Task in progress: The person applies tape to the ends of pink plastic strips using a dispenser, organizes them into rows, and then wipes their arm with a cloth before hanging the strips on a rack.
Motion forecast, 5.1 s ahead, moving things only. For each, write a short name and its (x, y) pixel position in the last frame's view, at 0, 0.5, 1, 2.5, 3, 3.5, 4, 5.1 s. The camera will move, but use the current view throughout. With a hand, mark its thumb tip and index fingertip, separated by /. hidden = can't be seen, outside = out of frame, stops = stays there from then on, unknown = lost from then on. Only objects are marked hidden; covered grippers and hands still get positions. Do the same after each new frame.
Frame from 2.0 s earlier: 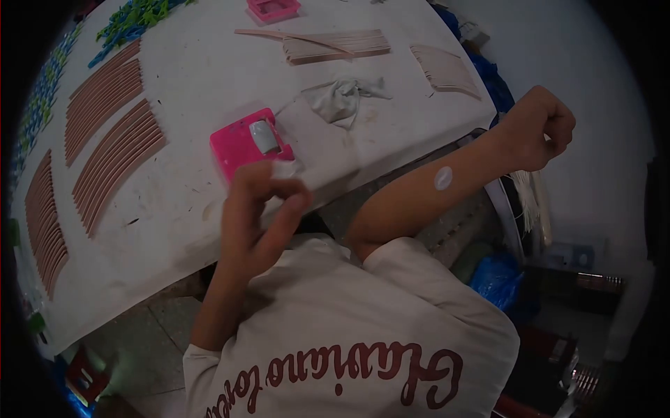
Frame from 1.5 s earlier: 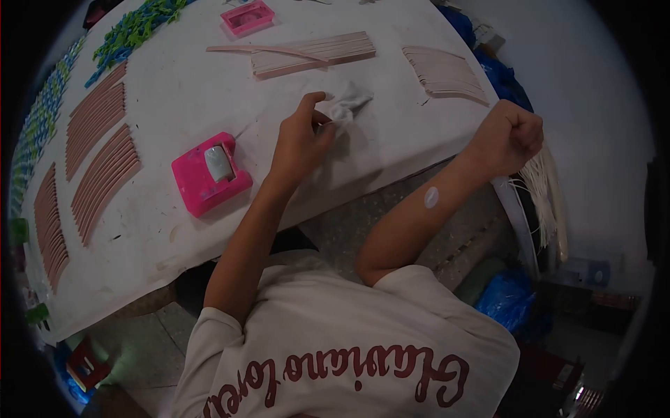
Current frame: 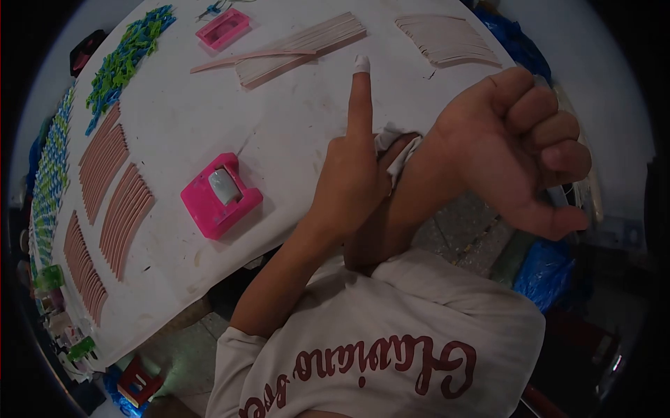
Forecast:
crumpled white cloth: (397, 149) (422, 186) (440, 126) (294, 138) stops
short pink strip: (254, 55) (254, 55) (254, 55) (253, 57) (169, 206) (180, 228) (183, 233) (260, 165)
left hand: (400, 142)/(347, 63) (406, 197)/(365, 119) (442, 144)/(401, 47) (165, 274)/(146, 241) (106, 266)/(89, 253) (127, 301)/(118, 298) (134, 298)/(128, 298) (187, 218)/(181, 211)
right hand: (584, 227)/(540, 160) (585, 190)/(559, 156) (580, 195)/(549, 169) (300, 50)/(301, 43) (212, 171)/(195, 171) (208, 196)/(194, 198) (213, 202)/(197, 211) (335, 120)/(310, 122)

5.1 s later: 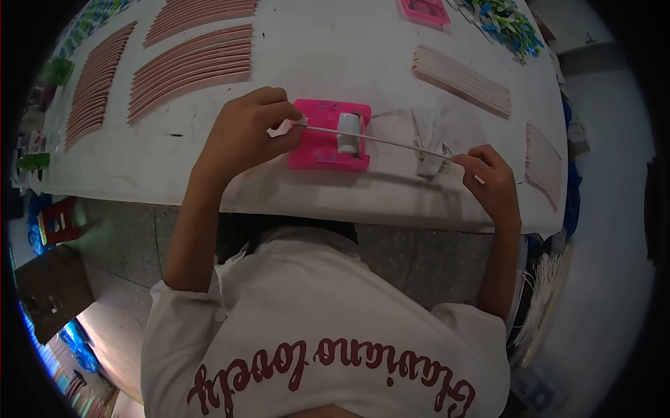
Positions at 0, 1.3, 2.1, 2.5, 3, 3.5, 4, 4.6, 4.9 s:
short pink strip: (377, 140) (401, 103) (183, 84) (156, 93) (174, 44) (191, 31) (192, 34) stops
left hand: (293, 130)/(294, 119) (259, 105)/(244, 85) (98, 126)/(94, 129) (85, 141)/(75, 133) (112, 69)/(103, 62) (132, 56)/(127, 50) (135, 56)/(131, 51) stops
right hand: (470, 170)/(459, 157) (522, 142)/(535, 133) (328, 33)/(342, 25) (260, 23)/outside (256, 16)/(251, 2) (256, 13)/(256, 2) (251, 16)/(253, 7) (255, 16)/(258, 10) (256, 16)/(258, 13)

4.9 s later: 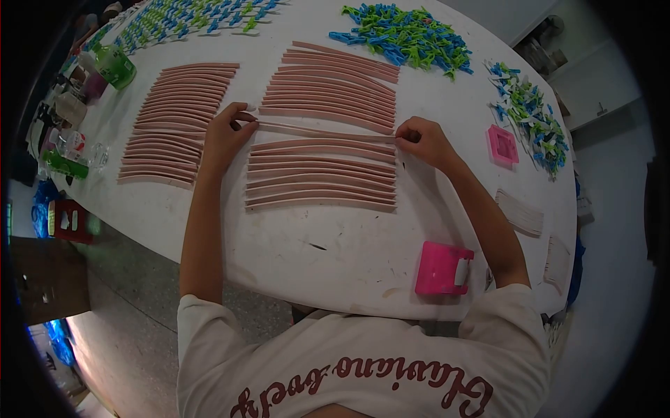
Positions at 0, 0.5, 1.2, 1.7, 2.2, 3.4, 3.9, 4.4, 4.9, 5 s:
translucent pink lid: (502, 144) (502, 144) (502, 144) (502, 144) (502, 144) (503, 145) (487, 271) (460, 273) stops
left hand: (254, 124)/(248, 108) (255, 124)/(248, 107) (248, 127)/(241, 109) (226, 152)/(221, 136) (289, 263)/(279, 251) (422, 292)/(433, 262) (464, 298)/(498, 269) (439, 301)/(468, 244) (434, 299)/(458, 243) (434, 298)/(456, 242)
right hand: (400, 142)/(400, 138) (397, 140)/(399, 135) (411, 141)/(412, 137) (502, 194)/(502, 190) (520, 251)/(522, 244) (504, 165)/(512, 158) (527, 296)/(517, 279) (462, 303)/(488, 262) (457, 299)/(478, 259) (457, 298)/(478, 257)

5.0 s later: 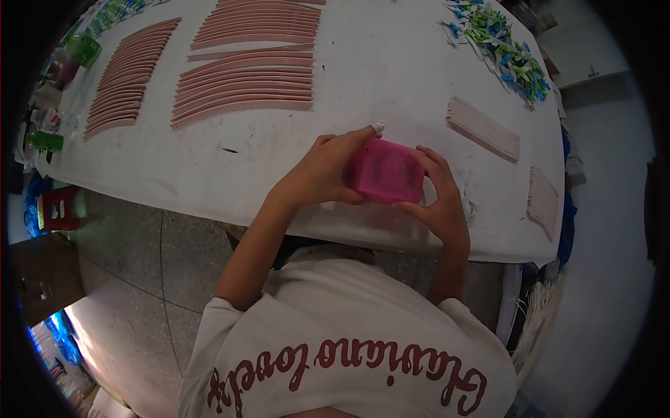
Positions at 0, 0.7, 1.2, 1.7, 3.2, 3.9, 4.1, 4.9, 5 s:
crumpled white cloth: (470, 209) (470, 209) (470, 209) (446, 224) hidden hidden hidden hidden hidden
left hand: (363, 204)/(378, 129) (359, 209)/(372, 130) (366, 181)/(361, 129) (346, 172)/(340, 142) (501, 370)/(501, 372) outside outside outside outside
right hand: (396, 206)/(413, 150) (391, 202)/(411, 156) (453, 214)/(473, 208) (447, 210)/(449, 215) (304, 403)/(297, 395) (293, 404)/(292, 395) outside/(275, 415) outside outside

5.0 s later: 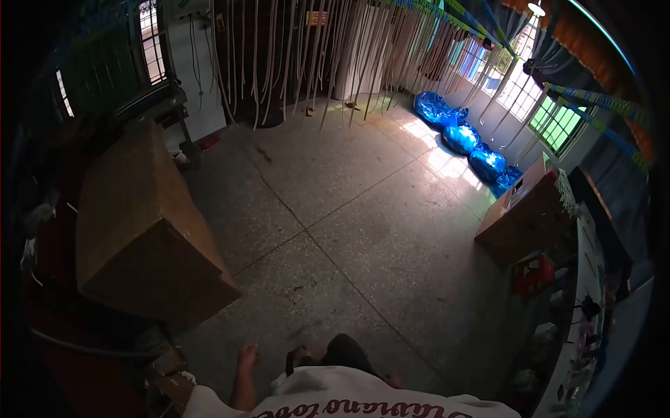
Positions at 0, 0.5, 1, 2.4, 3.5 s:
left hand: (256, 345)/(257, 349) (254, 264)/(248, 266) (276, 77)/(267, 75) (308, 36)/(305, 32) (309, 34)/(302, 31)
right hand: (382, 375)/(384, 375) (338, 201)/(338, 206) (321, 51)/(328, 47) (314, 41)/(309, 39) (311, 40)/(309, 40)

